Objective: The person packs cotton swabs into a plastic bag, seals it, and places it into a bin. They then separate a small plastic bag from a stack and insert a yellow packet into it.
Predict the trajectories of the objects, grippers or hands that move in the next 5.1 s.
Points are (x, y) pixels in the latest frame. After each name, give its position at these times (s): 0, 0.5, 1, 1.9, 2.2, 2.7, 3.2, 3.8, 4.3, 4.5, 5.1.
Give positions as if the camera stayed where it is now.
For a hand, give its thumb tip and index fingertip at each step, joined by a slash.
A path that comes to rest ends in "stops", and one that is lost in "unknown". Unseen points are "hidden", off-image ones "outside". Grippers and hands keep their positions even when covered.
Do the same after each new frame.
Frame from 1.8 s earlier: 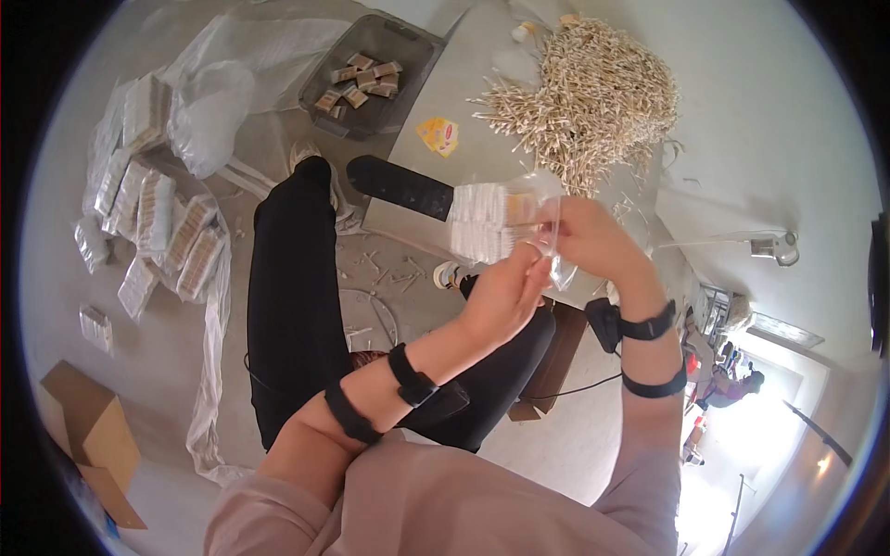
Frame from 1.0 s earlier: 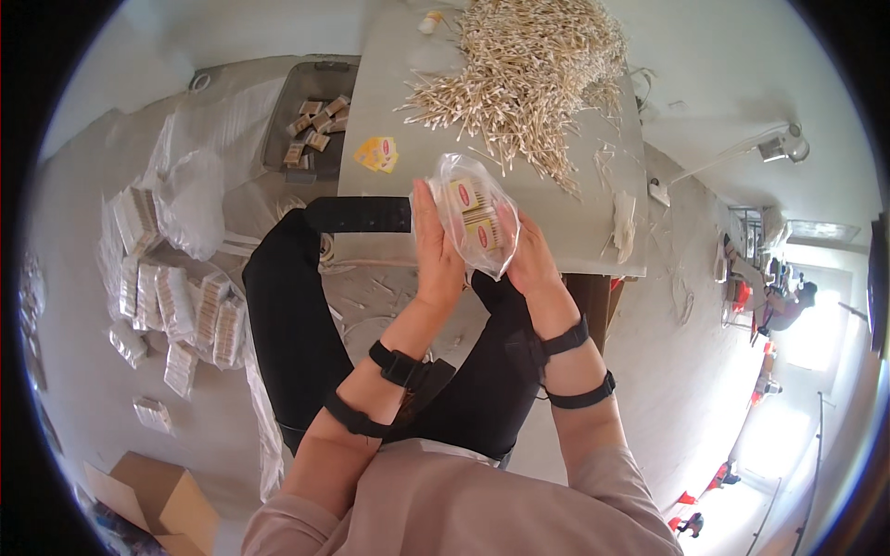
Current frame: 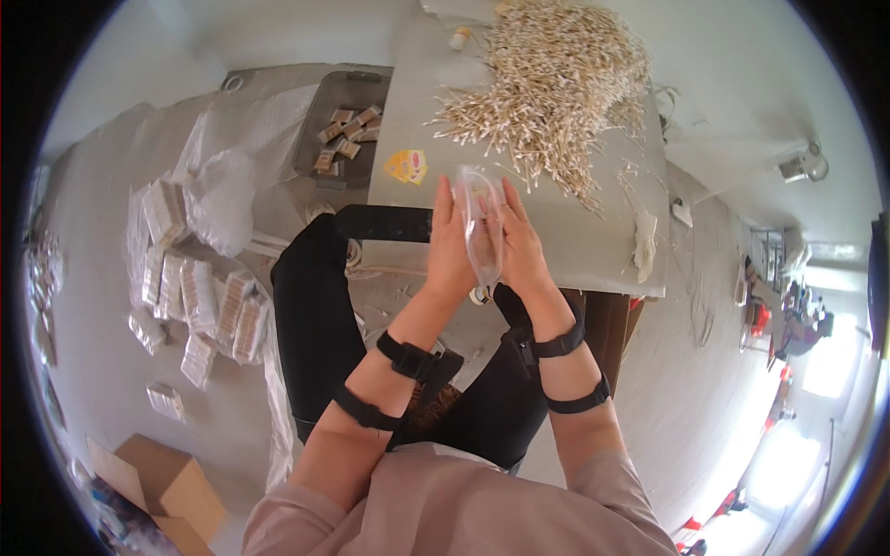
large clear plastic bag of swab packs: (478, 227) (480, 225) (495, 220) (505, 225) (507, 224) (493, 218) stops
small cotton swab pack: (330, 133) (330, 133) (330, 133) (330, 133) (330, 133) (330, 133) (330, 133) (337, 159) (346, 117) (341, 84) (535, 331)
left hand: (486, 220)/(468, 183) (519, 211)/(504, 172) (456, 204)/(446, 181) (467, 193)/(462, 167) (477, 190)/(460, 158) (486, 204)/(460, 160) (325, 156)/(320, 156) (335, 176)/(327, 176) (343, 141)/(337, 139) (326, 119)/(324, 109) (518, 306)/(525, 278)
right hand: (491, 219)/(492, 189) (522, 219)/(529, 188) (576, 197)/(567, 198) (551, 205)/(528, 199) (551, 196)/(525, 189) (534, 194)/(527, 181) (613, 320)/(605, 314) (615, 329)/(606, 332) (603, 321)/(597, 324) (592, 298)/(590, 295) (536, 309)/(523, 281)

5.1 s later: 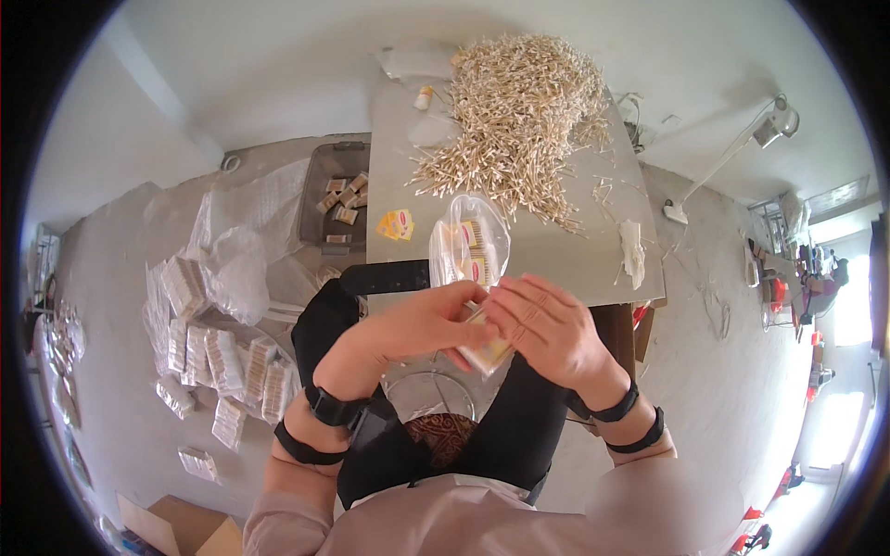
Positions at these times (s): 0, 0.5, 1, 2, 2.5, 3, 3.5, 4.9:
large clear plastic bag of swab packs: (469, 245) (473, 264) (464, 254) (486, 258) (478, 257) (494, 290) (494, 290) (479, 246)
small cotton swab pack: (485, 338) (487, 218) (492, 223) (501, 231) (479, 226) hidden hidden hidden
small cotton swab pack: (345, 214) (345, 214) (345, 214) (345, 214) (345, 214) (345, 214) (339, 224) (537, 242)
left hand: (495, 328)/(501, 303) (456, 229)/(448, 229) (476, 237)/(465, 231) (501, 246)/(486, 235) (490, 240)/(476, 227) (320, 208)/(323, 214) (344, 223)/(342, 230) (459, 266)/(448, 276)
right hand: (514, 328)/(494, 305) (493, 232)/(498, 210) (490, 251)/(493, 239) (502, 253)/(511, 251) (497, 258)/(491, 253) (580, 320)/(586, 310) (565, 313)/(572, 306) (543, 247)/(545, 232)

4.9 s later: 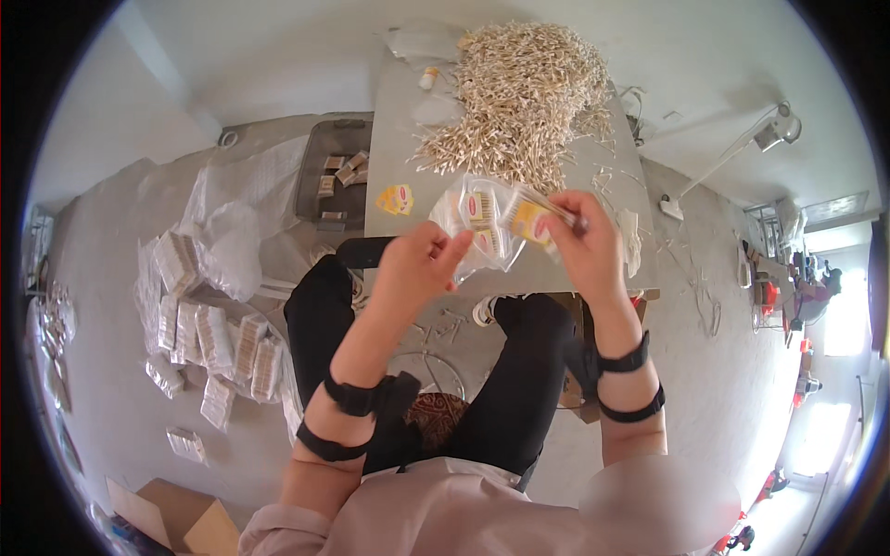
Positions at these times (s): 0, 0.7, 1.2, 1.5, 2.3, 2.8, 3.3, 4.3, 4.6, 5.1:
large clear plastic bag of swab packs: (477, 225) (480, 234) (485, 240) (507, 241) (543, 250) (536, 245) (527, 248) (521, 250) (518, 250) (507, 249)
small cotton swab pack: (537, 220) (493, 210) (487, 215) (482, 214) hidden hidden hidden hidden hidden hidden
left hand: (459, 239)/(447, 249) (500, 244)/(505, 256) (507, 248)/(511, 258) (438, 261)/(452, 270) (421, 266)/(443, 273) (423, 262)/(446, 268) (417, 263)/(436, 266) (424, 256)/(443, 251) (430, 257)/(449, 250) (446, 258)/(462, 237)
right hand: (544, 224)/(545, 210) (502, 231)/(500, 224) (503, 254)/(499, 250) (533, 225)/(532, 221) (573, 313)/(579, 319) (577, 313)/(588, 317) (576, 315)/(588, 318) (574, 317)/(580, 316) (568, 317)/(575, 317) (564, 320)/(574, 325)

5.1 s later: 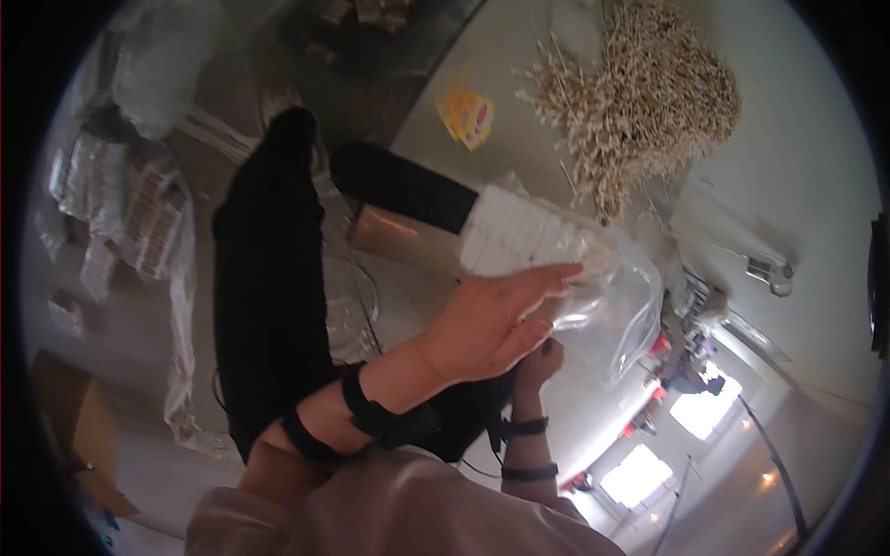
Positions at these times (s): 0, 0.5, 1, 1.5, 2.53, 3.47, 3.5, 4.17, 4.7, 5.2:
large clear plastic bag of swab packs: (556, 264) (598, 293) stops
small cotton swab pack: hidden (336, 46) (319, 47) (332, 50) (388, 26) (310, 6) (304, 8) (534, 300) (541, 213) (521, 236)
small cotton swab pack: hidden hidden hidden hidden hidden outside outside (574, 314) (571, 233) (574, 236)
left hand: (552, 323)/(570, 284) outside (323, 74)/(327, 65) (337, 46)/(328, 35) (397, 17)/(395, 20) (312, 1)/(325, 0) (303, 1)/outside (550, 335)/(546, 308) (552, 234)/(538, 211) (541, 225)/(533, 218)
right hand: (537, 330)/(539, 333) (521, 335)/(520, 337) (509, 288)/(510, 291) (499, 285)/(501, 287) (515, 291)/(520, 291) (520, 309)/(528, 306) (519, 313)/(527, 309) (571, 320)/(556, 297) (563, 247)/(559, 243) (536, 253)/(537, 245)

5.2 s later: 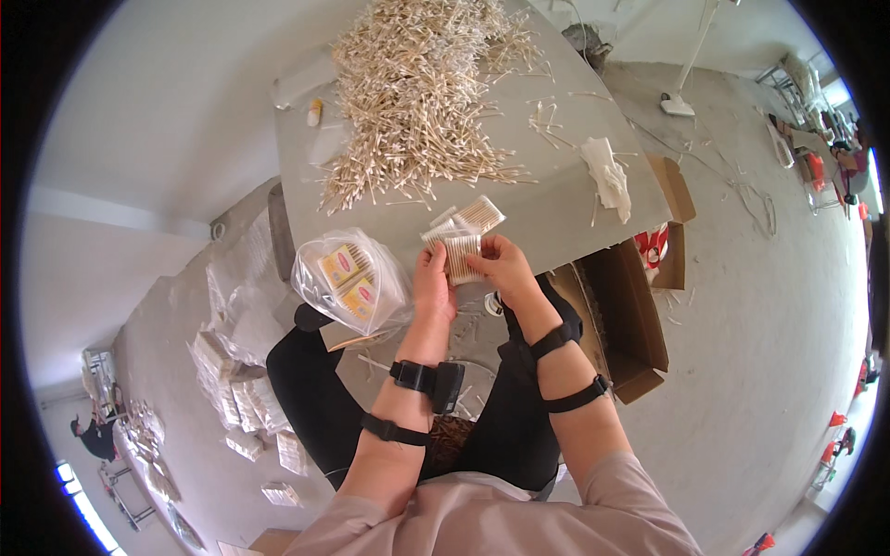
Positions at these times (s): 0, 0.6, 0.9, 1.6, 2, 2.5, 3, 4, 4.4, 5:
large clear plastic bag of swab packs: (350, 282) (350, 282) (350, 282) (350, 282) (350, 282) (349, 284) (349, 287) (341, 307) (329, 306) (365, 287)
small cotton swab pack: (456, 256) (513, 303) (482, 332) (521, 211) hidden hidden hidden (532, 218) stops
small cotton swab pack: (480, 215) (480, 215) (480, 215) (480, 215) (464, 226) (499, 221) (383, 281) (318, 300) (339, 305) hidden
left hand: (435, 242)/(443, 239) (466, 267)/(492, 255) (462, 317)/(457, 289) (375, 356)/(379, 345) (343, 346)/(348, 339) (378, 333)/(357, 306) (356, 328)/(350, 323) (342, 356)/(338, 350) (333, 365)/(328, 359) (362, 296)/(364, 292)
right hand: (467, 257)/(474, 248) (524, 310)/(535, 303) (530, 327)/(534, 301) (535, 210)/(537, 189) (488, 221)/(470, 207) (496, 233)/(499, 208) (407, 280)/(399, 264) (354, 305)/(338, 300) (355, 290)/(353, 294) (389, 284)/(396, 258)

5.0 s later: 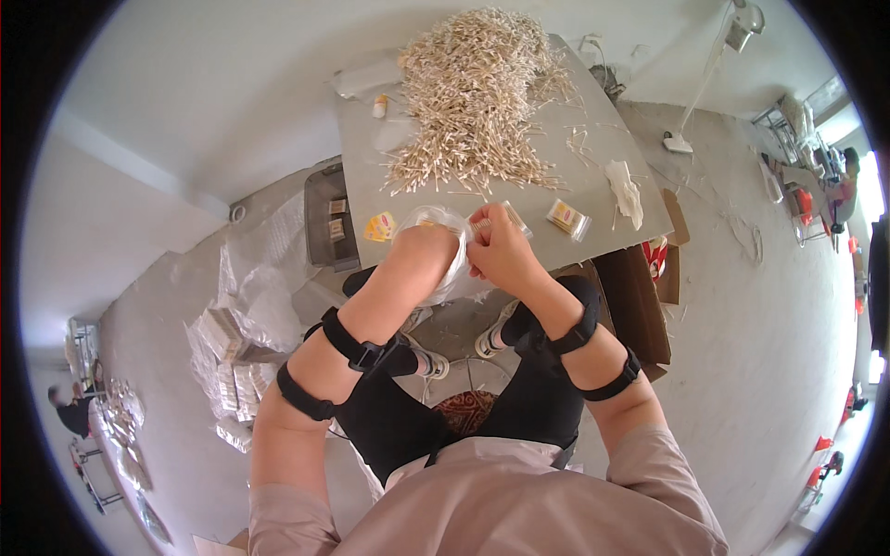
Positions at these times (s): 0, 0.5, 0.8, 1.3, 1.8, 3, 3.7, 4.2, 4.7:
small cotton swab pack: (503, 223) (503, 223) (499, 223) (521, 188) (424, 268) hidden hidden hidden hidden
small cotton swab pack: (482, 229) (482, 229) (482, 229) (482, 229) (482, 229) (482, 229) (469, 230) (456, 228) (425, 274)
left hand: (436, 259)/(437, 257) (443, 270)/(444, 266) (438, 243)/(432, 236) (418, 279)/(397, 259) (410, 274)/(390, 255) (410, 282)/(394, 264) (442, 273)/(442, 269) (430, 280)/(436, 275) (399, 261)/(397, 243)
right hand: (468, 247)/(475, 227) (518, 209)/(526, 202) (498, 233)/(519, 219) (526, 204)/(536, 186) (441, 258)/(433, 257) (428, 289)/(424, 279) (463, 245)/(492, 232) (482, 235)/(488, 214) (453, 265)/(443, 259)

